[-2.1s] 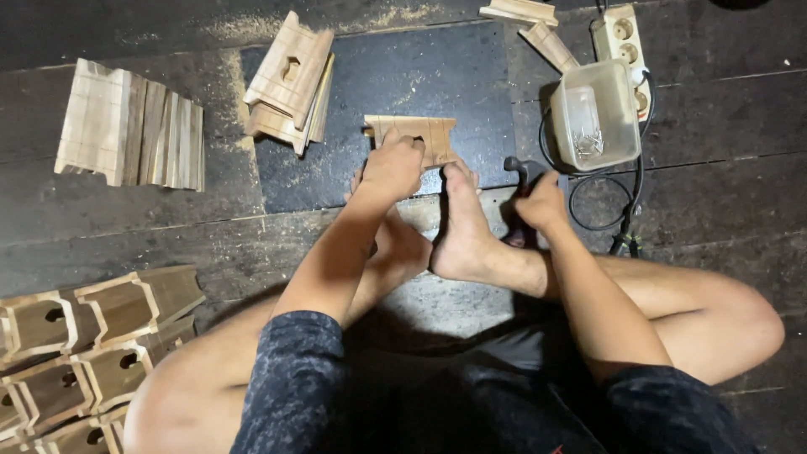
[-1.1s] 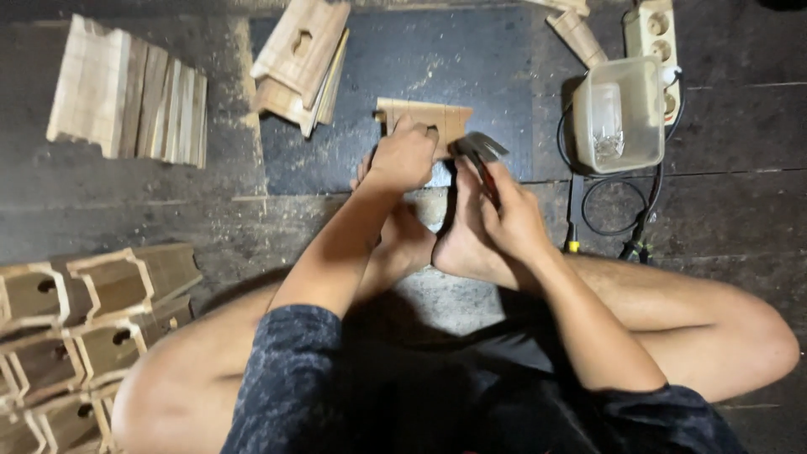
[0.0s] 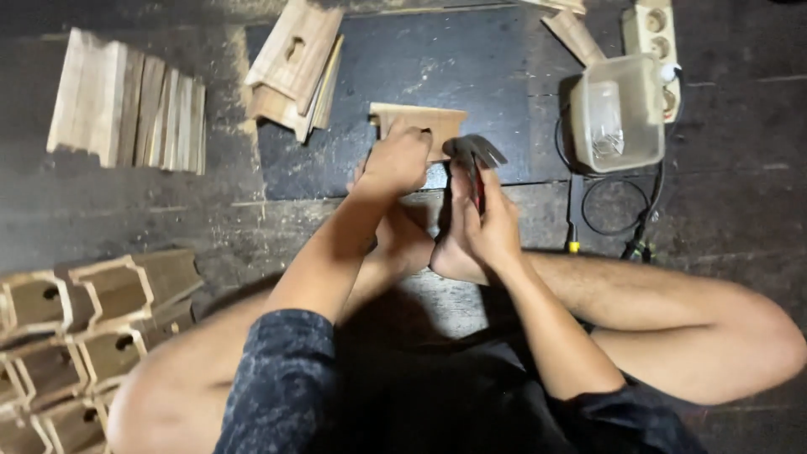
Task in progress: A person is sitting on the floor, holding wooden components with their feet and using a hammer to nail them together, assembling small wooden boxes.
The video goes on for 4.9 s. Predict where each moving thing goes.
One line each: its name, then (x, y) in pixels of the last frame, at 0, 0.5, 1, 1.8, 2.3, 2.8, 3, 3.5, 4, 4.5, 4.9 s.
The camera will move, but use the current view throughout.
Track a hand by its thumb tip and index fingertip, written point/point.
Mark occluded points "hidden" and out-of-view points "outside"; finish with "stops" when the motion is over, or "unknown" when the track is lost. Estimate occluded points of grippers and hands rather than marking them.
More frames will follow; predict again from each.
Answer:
claw hammer with red and black handle: (475, 174) (470, 176) (472, 173) (488, 178) (468, 183) (526, 175) (510, 190) stops
left hand: (426, 164)/(424, 148) (427, 153)/(424, 141) (423, 154)/(423, 143) (420, 148)/(418, 144) (424, 153)/(423, 136) (382, 178)/(379, 132) (379, 172)/(378, 150) (389, 170)/(378, 162) stops
right hand: (465, 201)/(478, 162) (464, 200)/(476, 168) (470, 197)/(478, 165) (474, 201)/(488, 173) (462, 201)/(462, 176) (524, 183)/(531, 160) (606, 134)/(610, 121) (598, 128)/(594, 122) (471, 163)/(465, 158) (403, 153)/(399, 149) (399, 149)/(398, 149)

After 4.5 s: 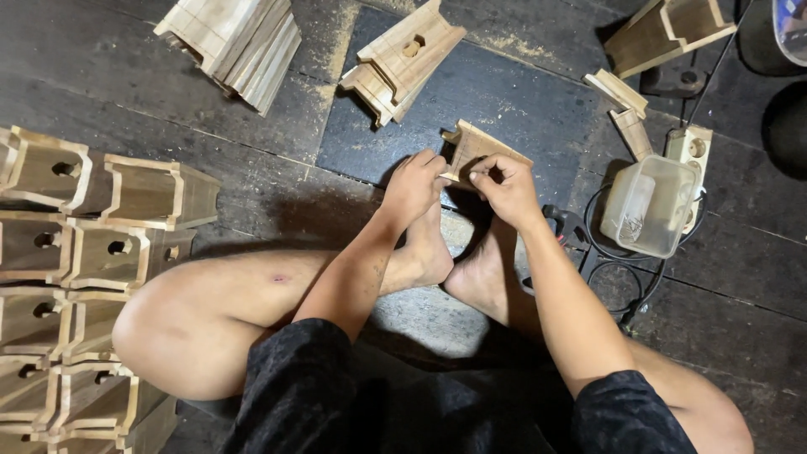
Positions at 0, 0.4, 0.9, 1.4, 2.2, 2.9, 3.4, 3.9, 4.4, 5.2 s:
claw hammer with red and black handle: (555, 233) (555, 233) (555, 233) (555, 233) (538, 205) (522, 204) (493, 200) (500, 201) (490, 203) (522, 210)
left hand: (450, 182)/(440, 176) (452, 183)/(441, 177) (452, 182)/(443, 176) (450, 182)/(443, 175) (462, 179)/(461, 176) (457, 187)/(453, 175) (458, 182)/(439, 182) (461, 166)/(443, 173) (455, 184)/(443, 174) (428, 160)/(433, 154)
right hand: (474, 174)/(473, 169) (470, 170)/(470, 169) (472, 174)/(472, 174) (471, 180)/(476, 162) (519, 228)/(553, 191) (500, 229)/(535, 192) (475, 225)/(491, 197) (487, 219)/(498, 205) (475, 225)/(497, 194) (494, 227)/(499, 228)

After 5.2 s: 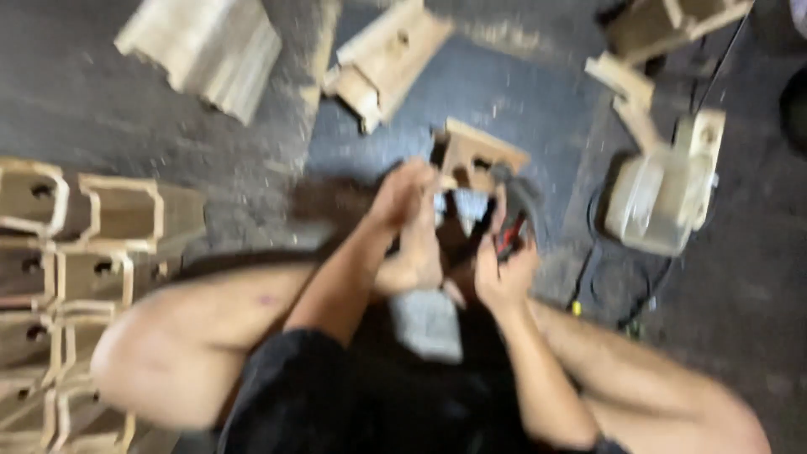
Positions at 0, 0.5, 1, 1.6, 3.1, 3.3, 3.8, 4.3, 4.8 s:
claw hammer with red and black handle: (513, 217) (500, 196) (576, 223) (567, 230) (567, 230) (567, 230) (567, 230) (579, 220) (538, 216)
partly assembled wooden box: (479, 161) (495, 145) (480, 160) stops
left hand: (419, 159)/(424, 153) (444, 168)/(444, 172) (476, 126)/(445, 125) (470, 131)/(451, 139) (474, 139)/(459, 146) (473, 139)/(458, 147) (471, 133)/(453, 137) (467, 133)/(455, 138) (474, 136)/(457, 142)
right hand: (485, 233)/(491, 233) (480, 217)/(485, 192) (565, 235)/(583, 213) (627, 222)/(621, 215) (488, 196)/(491, 184) (491, 196)/(493, 185) (483, 196)/(495, 173) (548, 236)/(566, 216) (511, 238)/(551, 204)

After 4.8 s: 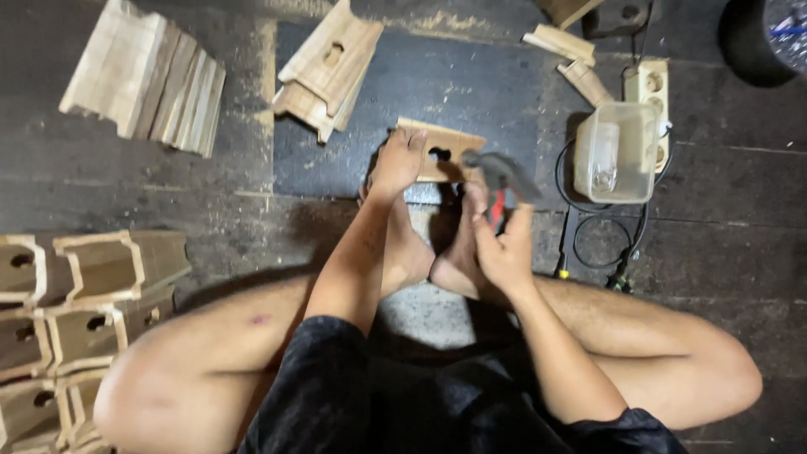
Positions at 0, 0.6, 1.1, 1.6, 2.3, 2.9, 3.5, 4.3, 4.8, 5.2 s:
claw hammer with red and black handle: (499, 193) (503, 197) (504, 204) (498, 206) (497, 208) (472, 202) (545, 210) (541, 214) stops
partly assembled wooden box: (436, 153) (437, 152) (435, 148) (434, 152) (435, 146) (435, 150) (455, 141) (430, 162) stops
wooden panel with keyhole cutout: (332, 54) (332, 54) (332, 54) (332, 54) (332, 54) (332, 54) (332, 54) (332, 54) (337, 45) (443, 132)
left hand: (425, 129)/(414, 138) (424, 128)/(413, 134) (424, 122)/(417, 133) (420, 127)/(414, 137) (419, 122)/(415, 131) (418, 134)/(408, 132) (433, 130)/(416, 97) (412, 196)/(411, 172) (358, 75)/(333, 22) (470, 170)/(470, 120)
right hand: (479, 219)/(509, 179) (480, 205)/(494, 203) (478, 202)/(488, 232) (475, 214)/(482, 224) (475, 217)/(478, 222) (459, 225)/(470, 191) (533, 219)/(549, 200) (442, 200)/(470, 120) (479, 174)/(504, 135) (586, 178)/(595, 161)

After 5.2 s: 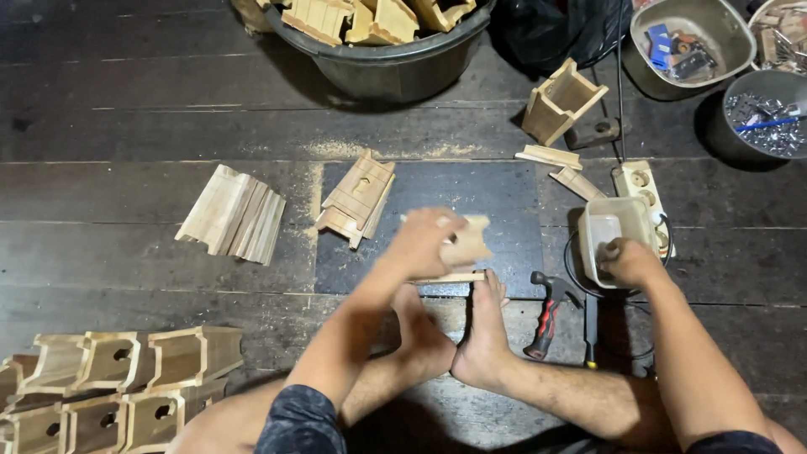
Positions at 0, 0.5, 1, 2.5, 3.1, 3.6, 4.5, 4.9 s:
claw hammer with red and black handle: (549, 313) (549, 313) (549, 313) (549, 313) (549, 313) (543, 303) (501, 301) (500, 302)
wooden panel with keyhole cutout: (446, 240) (447, 256) stops
left hand: (473, 269)/(470, 228) (467, 281)/(469, 238) (461, 285)/(467, 238) stops
right hand: (601, 268)/(608, 252) (607, 255)/(609, 258) (637, 247)/(639, 247) (477, 281)/(472, 261) (477, 286)/(474, 268) (526, 292)/(550, 283) (491, 322)/(503, 286) (492, 326)/(495, 307)

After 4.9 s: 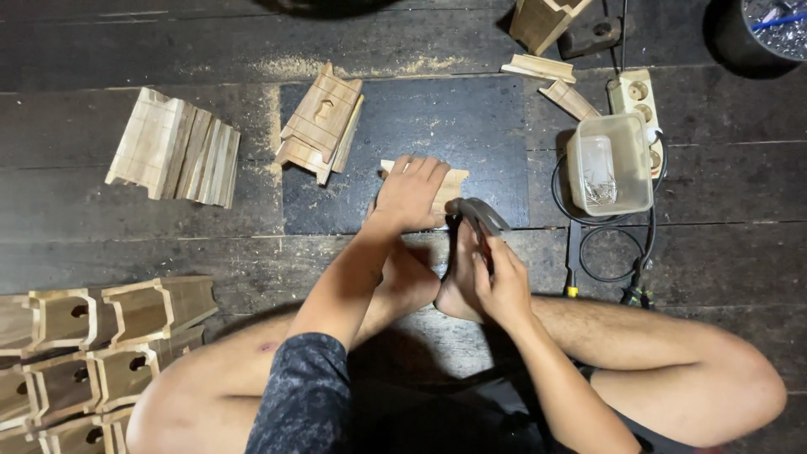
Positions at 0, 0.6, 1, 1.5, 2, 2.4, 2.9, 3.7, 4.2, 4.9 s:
claw hammer with red and black handle: (480, 233) (483, 227) (493, 229) (493, 225) (486, 230) (472, 227) (469, 229) (475, 220) (527, 224) (520, 234)
partly assembled wooden box: (425, 198) (424, 198) (423, 200) (423, 196) (419, 199) (420, 199) (422, 199) (421, 195) (418, 193) (431, 170)
wooden panel with keyhole cutout: (425, 188) (424, 188) (423, 189) (423, 186) (419, 188) (420, 188) (421, 188) (421, 184) (418, 183) (432, 163)
left hand: (441, 220)/(446, 167) (442, 223)/(445, 167) (440, 222)/(445, 167) (442, 216)/(444, 166) (439, 220)/(443, 167) (438, 220)/(442, 167) (440, 218)/(443, 168) (438, 219)/(443, 167) (441, 221)/(456, 175) (420, 207)/(413, 154)
right hand: (472, 258)/(476, 239) (472, 248)/(476, 230) (486, 256)/(495, 256) (488, 251)/(495, 244) (480, 255)/(486, 253) (472, 253)/(472, 230) (466, 252)/(468, 226) (472, 249)/(471, 231) (521, 239)/(547, 208) (585, 190)/(588, 177)

